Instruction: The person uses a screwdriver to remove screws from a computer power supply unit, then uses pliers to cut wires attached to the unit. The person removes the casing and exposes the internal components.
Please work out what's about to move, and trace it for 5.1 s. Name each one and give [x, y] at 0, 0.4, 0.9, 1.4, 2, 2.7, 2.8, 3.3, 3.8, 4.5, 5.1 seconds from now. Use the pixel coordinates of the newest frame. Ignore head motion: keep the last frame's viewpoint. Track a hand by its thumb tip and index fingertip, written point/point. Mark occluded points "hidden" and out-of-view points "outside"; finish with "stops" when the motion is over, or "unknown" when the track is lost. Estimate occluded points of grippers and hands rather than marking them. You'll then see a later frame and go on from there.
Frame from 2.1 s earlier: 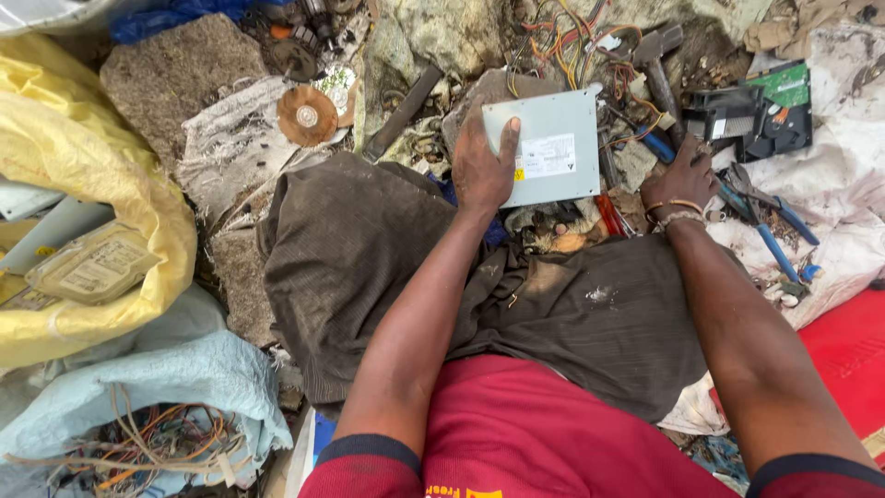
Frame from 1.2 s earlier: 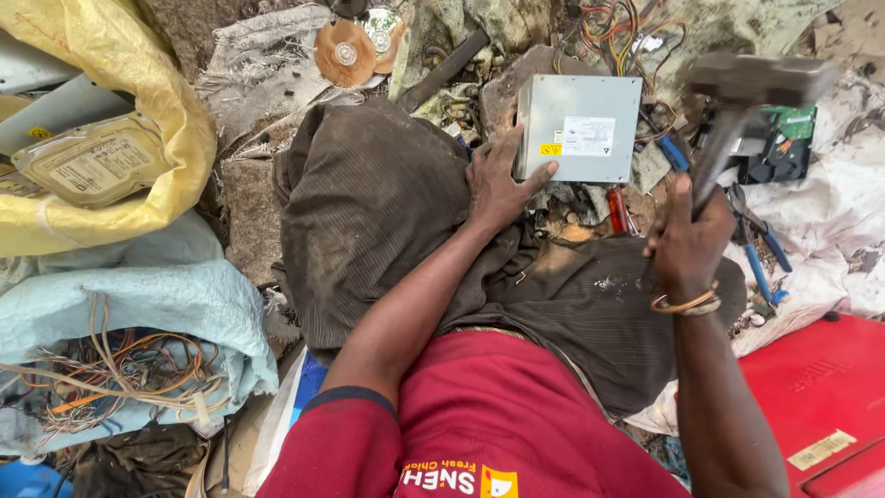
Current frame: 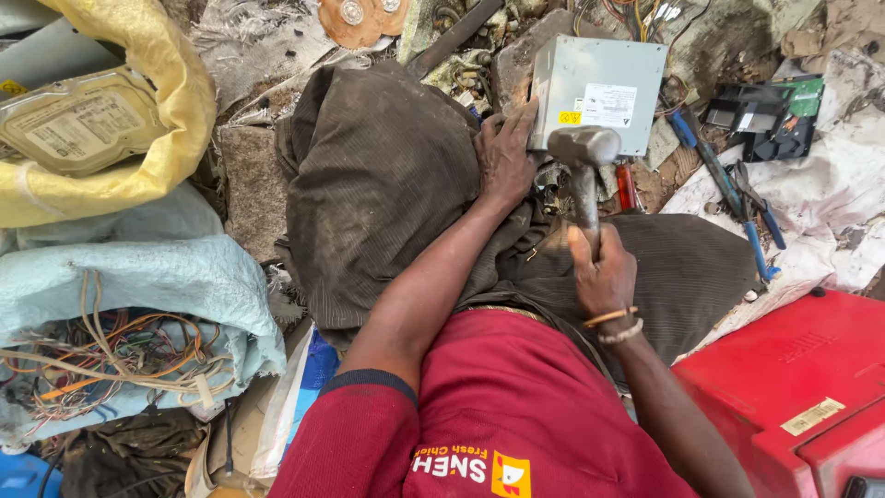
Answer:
grey computer power supply unit: [600, 97] [590, 99] [585, 100] [593, 100] [596, 110] [599, 111] [599, 111] [597, 104] [597, 106] [598, 105] [615, 123]
metal hammer: [585, 187] [641, 166] [700, 115] stops
red-handled screwdriver: [625, 180] [621, 177] [617, 174] [724, 167] [733, 12] outside [687, 0] [672, 0] [659, 21] [707, 17] [801, 112]
left hand: [542, 152]/[533, 96] [541, 158]/[528, 101] [556, 168]/[523, 102] [591, 94]/[565, 15] [554, 90]/[572, 22] [567, 95]/[597, 39] [568, 95]/[593, 40] [597, 65]/[609, 54] [591, 67]/[599, 53] [608, 68]/[610, 56] [587, 131]/[577, 79]
right hand: [573, 231]/[587, 239] [619, 212]/[622, 233] [604, 199]/[625, 193] [742, 182]/[762, 180] [780, 16]/outside outside [726, 1]/outside outside outside outside [817, 143]/[821, 114]

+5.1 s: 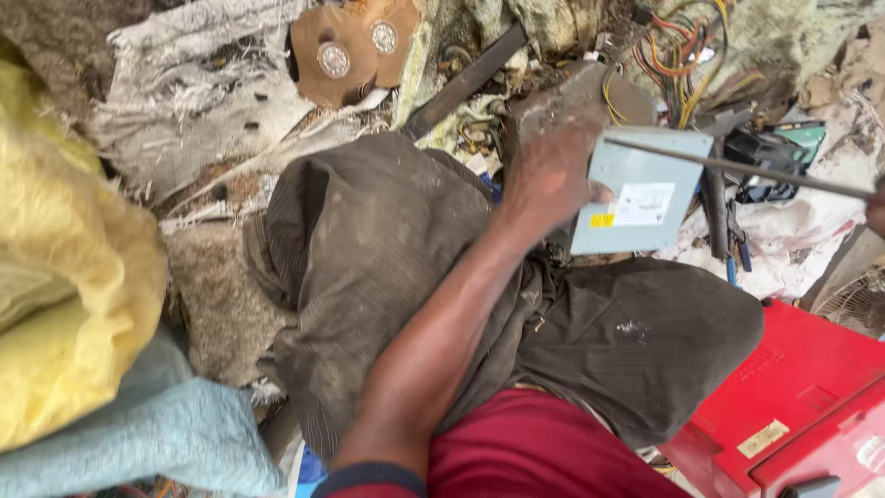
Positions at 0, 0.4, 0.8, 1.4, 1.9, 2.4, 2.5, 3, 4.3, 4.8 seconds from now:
grey computer power supply unit: [640, 191] [641, 189] [642, 194] [650, 153] [646, 143] [650, 148] [650, 151] [664, 196] [582, 119] [596, 153]
red-handled screwdriver: [816, 184] [824, 190] [805, 214] [791, 297] [749, 274] [751, 266] [744, 261] [612, 244] [810, 310] [805, 146]
left hand: [608, 195]/[599, 130] [614, 187]/[600, 114] [614, 196]/[602, 126] [591, 220]/[622, 109] [577, 182]/[597, 185] [561, 171]/[613, 150] [557, 174]/[614, 136] [543, 185]/[571, 137] [575, 110]/[547, 24] [585, 145]/[597, 56]
right hand: [826, 219]/[833, 186] [823, 218]/[828, 187] [833, 273]/[837, 243] [804, 342]/[819, 302] [768, 307]/[770, 269] [771, 307]/[783, 259] [758, 302]/[769, 282] [664, 297]/[650, 260] [811, 351]/[839, 341] [853, 186]/[854, 175]

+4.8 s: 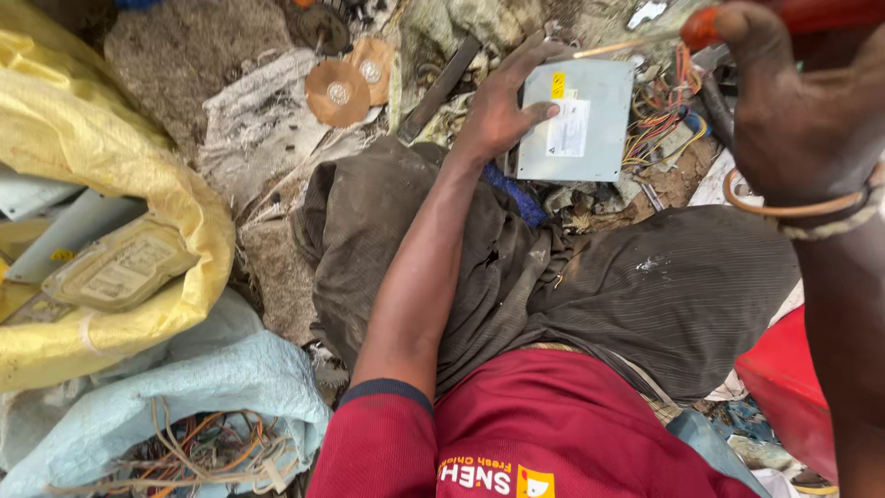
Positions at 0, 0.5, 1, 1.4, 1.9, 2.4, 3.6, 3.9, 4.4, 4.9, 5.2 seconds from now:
grey computer power supply unit: [575, 120] [578, 121] [585, 132] [581, 128] [573, 125] [576, 130] [582, 127] [583, 125] [592, 128] stops
red-handled screwdriver: [691, 32] [646, 7] [622, 17] [610, 14] outside [627, 11] outside outside [753, 57] [733, 24] [719, 27]
left hand: [561, 115]/[549, 42] [563, 117]/[542, 50] [567, 123]/[537, 62] [564, 119]/[537, 59] [554, 116]/[536, 52] [554, 113]/[538, 59] [561, 115]/[531, 45] [561, 116]/[533, 43] [572, 123]/[544, 75] [574, 117]/[545, 69] [574, 122]/[554, 73]
right hand: [751, 49]/[745, 39] [721, 18]/[714, 30] outside outside/[710, 0] outside outside outside outside [780, 64]/[763, 39] [750, 27]/[744, 5] [767, 48]/[740, 29]

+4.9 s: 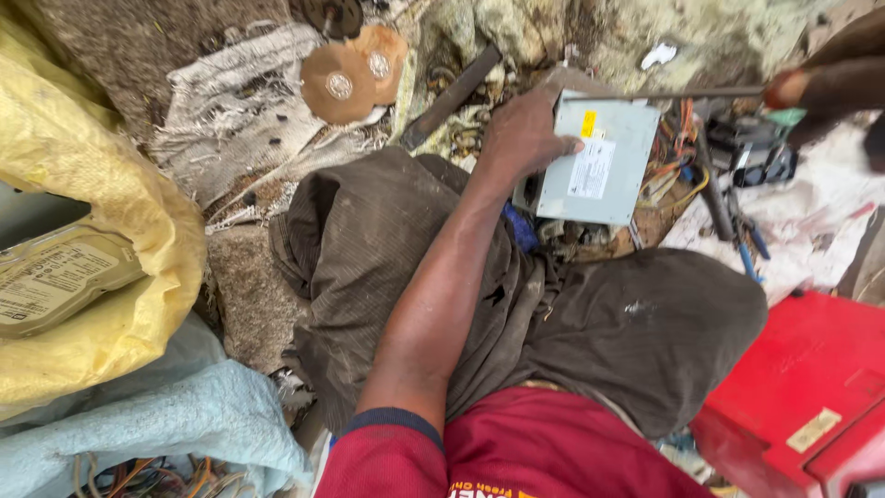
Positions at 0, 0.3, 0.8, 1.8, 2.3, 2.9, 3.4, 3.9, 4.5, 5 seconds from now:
grey computer power supply unit: [597, 159] [599, 164] [598, 161] [584, 155] [586, 157] [586, 156] [583, 154] [567, 152] [580, 139] [568, 148]
red-handled screwdriver: [754, 93] [737, 91] [715, 88] [710, 74] [636, 77] [632, 72] [644, 87] [714, 94] [697, 221] [825, 175]
left hand: [580, 149]/[555, 94] [579, 155]/[562, 100] [588, 145]/[575, 69] [608, 101]/[609, 77] [606, 104]/[612, 78] [607, 101]/[612, 80] [604, 112]/[587, 84] [546, 104]/[544, 84] [270, 111]/[258, 109] [585, 105]/[590, 58]
right hand: [772, 100]/[764, 76] [778, 121]/[758, 98] [757, 116]/[753, 94] [696, 113]/[702, 98] [694, 115]/[702, 103] [690, 122]/[703, 113] [665, 70]/[678, 68] [647, 86]/[663, 87] [733, 224]/[708, 212] [883, 199]/[849, 166]

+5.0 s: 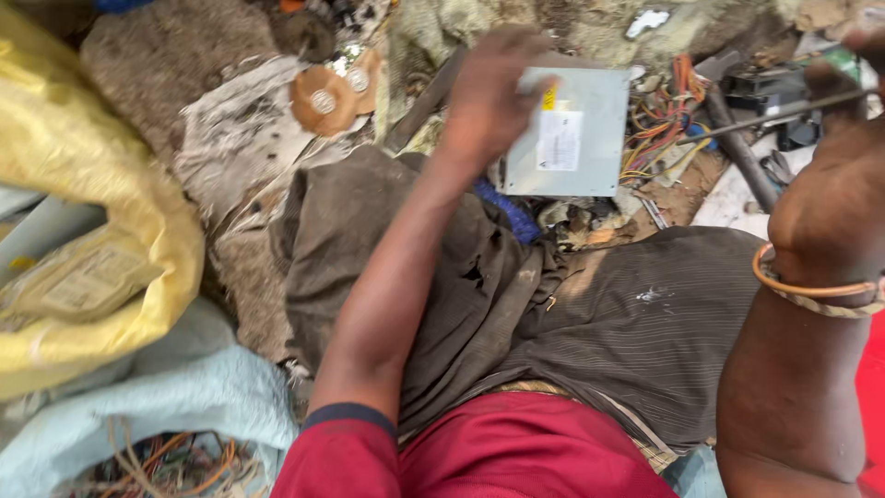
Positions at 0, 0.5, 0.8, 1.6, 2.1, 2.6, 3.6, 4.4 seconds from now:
grey computer power supply unit: [566, 131] [553, 158] [551, 158] [553, 161] [557, 177] [566, 175] [570, 197] [570, 198]
red-handled screwdriver: [830, 101] [797, 45] [790, 45] [768, 59] [780, 115] [850, 148] [862, 185] hidden
left hand: [554, 80]/[549, 32] [609, 139]/[629, 82] [606, 136]/[629, 88] [615, 138]/[605, 86] [620, 146]/[606, 99] [642, 163]/[617, 91] [637, 154]/[616, 122] [628, 159]/[613, 127]
right hand: outside/[859, 85] [883, 63]/[833, 52] [871, 62]/[826, 42] [845, 55]/[811, 23] [842, 51]/[818, 32] [859, 150]/[842, 145] [865, 209]/[851, 201] [853, 193]/[842, 178]

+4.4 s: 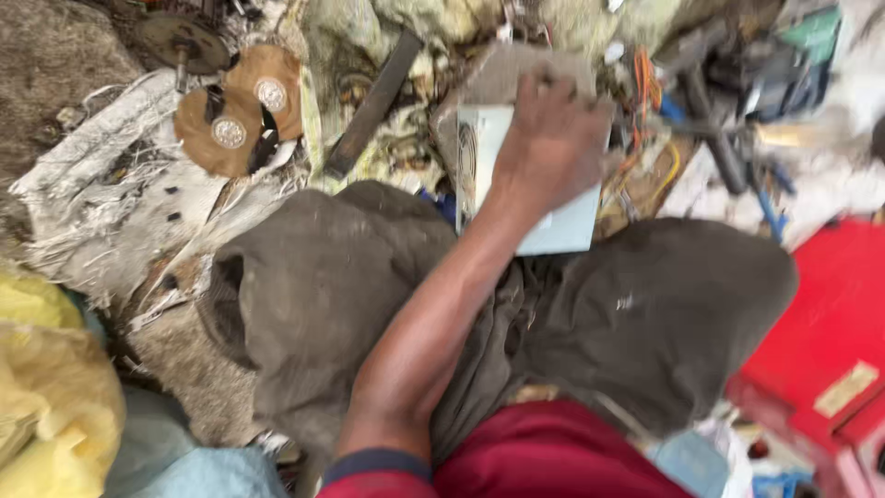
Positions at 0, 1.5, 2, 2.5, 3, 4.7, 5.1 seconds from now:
grey computer power supply unit: [534, 180] [520, 137] [520, 140] [525, 147] [519, 146] [511, 155] [512, 158]
metal hammer: [704, 111] [860, 114] [642, 123] [755, 18] [755, 18] hidden hidden
red-handled screwdriver: hidden [706, 214] [706, 214] [706, 214] [704, 212] [714, 215] [819, 293]
left hand: [608, 159]/[590, 117] [524, 72]/[484, 28] [529, 76]/[491, 25] [526, 83]/[492, 36] [523, 79]/[492, 35] [541, 123]/[541, 106] [549, 201]/[554, 192]
right hand: [822, 187]/[810, 165] [806, 202]/[750, 200] [664, 191]/[644, 208] [689, 102]/[689, 83] [658, 186]/[666, 171] [674, 188]/[680, 179] [742, 272]/[740, 277]

